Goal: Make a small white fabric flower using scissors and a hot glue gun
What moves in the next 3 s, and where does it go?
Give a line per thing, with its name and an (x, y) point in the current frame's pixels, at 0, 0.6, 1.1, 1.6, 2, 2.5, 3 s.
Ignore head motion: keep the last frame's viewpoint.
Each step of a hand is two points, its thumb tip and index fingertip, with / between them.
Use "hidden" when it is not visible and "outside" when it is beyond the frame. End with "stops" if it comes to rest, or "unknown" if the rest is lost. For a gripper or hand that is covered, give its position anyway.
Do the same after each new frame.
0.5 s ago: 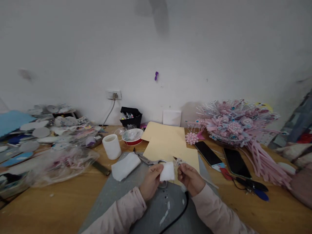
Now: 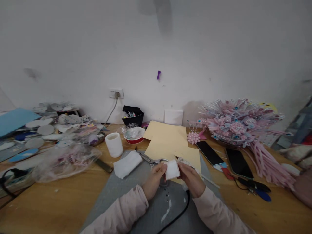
small folded white fabric piece: (172, 170) (173, 168) (172, 168) (170, 173) (172, 173) (171, 176) (173, 177)
left hand: (167, 165)/(169, 174) (168, 164)/(168, 173) (167, 164)/(168, 175) (168, 165)/(167, 178) (169, 166)/(169, 170) (170, 168)/(165, 174) (175, 174)/(173, 182)
right hand: (178, 168)/(175, 166) (178, 166)/(177, 167) (176, 167)/(177, 174) (175, 170)/(178, 180) (175, 170)/(175, 170) (175, 170)/(178, 176) (175, 168)/(174, 173)

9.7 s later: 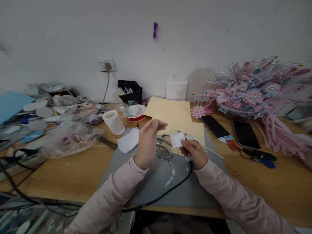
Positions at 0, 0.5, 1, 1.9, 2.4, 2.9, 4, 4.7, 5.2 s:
small folded white fabric piece: (177, 140) (172, 150) (177, 154) (175, 154) (175, 155) (175, 149) (178, 152) (176, 157) (175, 148)
left hand: (160, 121)/(164, 126) (179, 149)/(175, 156) (182, 160)/(174, 165) (181, 157)/(174, 163) (181, 156)/(175, 161) (175, 147)/(173, 152) (183, 158)/(174, 160) (180, 156)/(175, 163) (173, 142)/(174, 150)
right hand: (181, 141)/(181, 150) (178, 148)/(180, 155) (181, 149)/(182, 152) (179, 147)/(178, 152) (179, 147)/(178, 151) (179, 146)/(179, 145) (182, 147)/(181, 150) (178, 150)/(178, 153) (179, 144)/(179, 149)

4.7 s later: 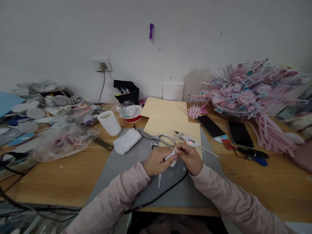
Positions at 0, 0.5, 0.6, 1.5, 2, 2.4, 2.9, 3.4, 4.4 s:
small folded white fabric piece: (172, 157) (171, 148) (171, 148) (169, 143) (169, 143) (171, 140) (159, 131) (170, 147) (141, 130)
left hand: (177, 156)/(171, 163) (169, 142)/(170, 150) (169, 142)/(169, 151) (165, 138)/(169, 148) (165, 139)/(167, 149) (166, 140)/(170, 151) (153, 132)/(157, 136) (170, 143)/(172, 152) (147, 130)/(145, 134)
right hand: (174, 150)/(174, 152) (176, 144)/(176, 149) (176, 144)/(176, 149) (175, 151)/(170, 151) (172, 152)/(171, 148) (173, 148)/(172, 148) (170, 155)/(170, 156) (172, 148)/(171, 144) (175, 149)/(171, 151)

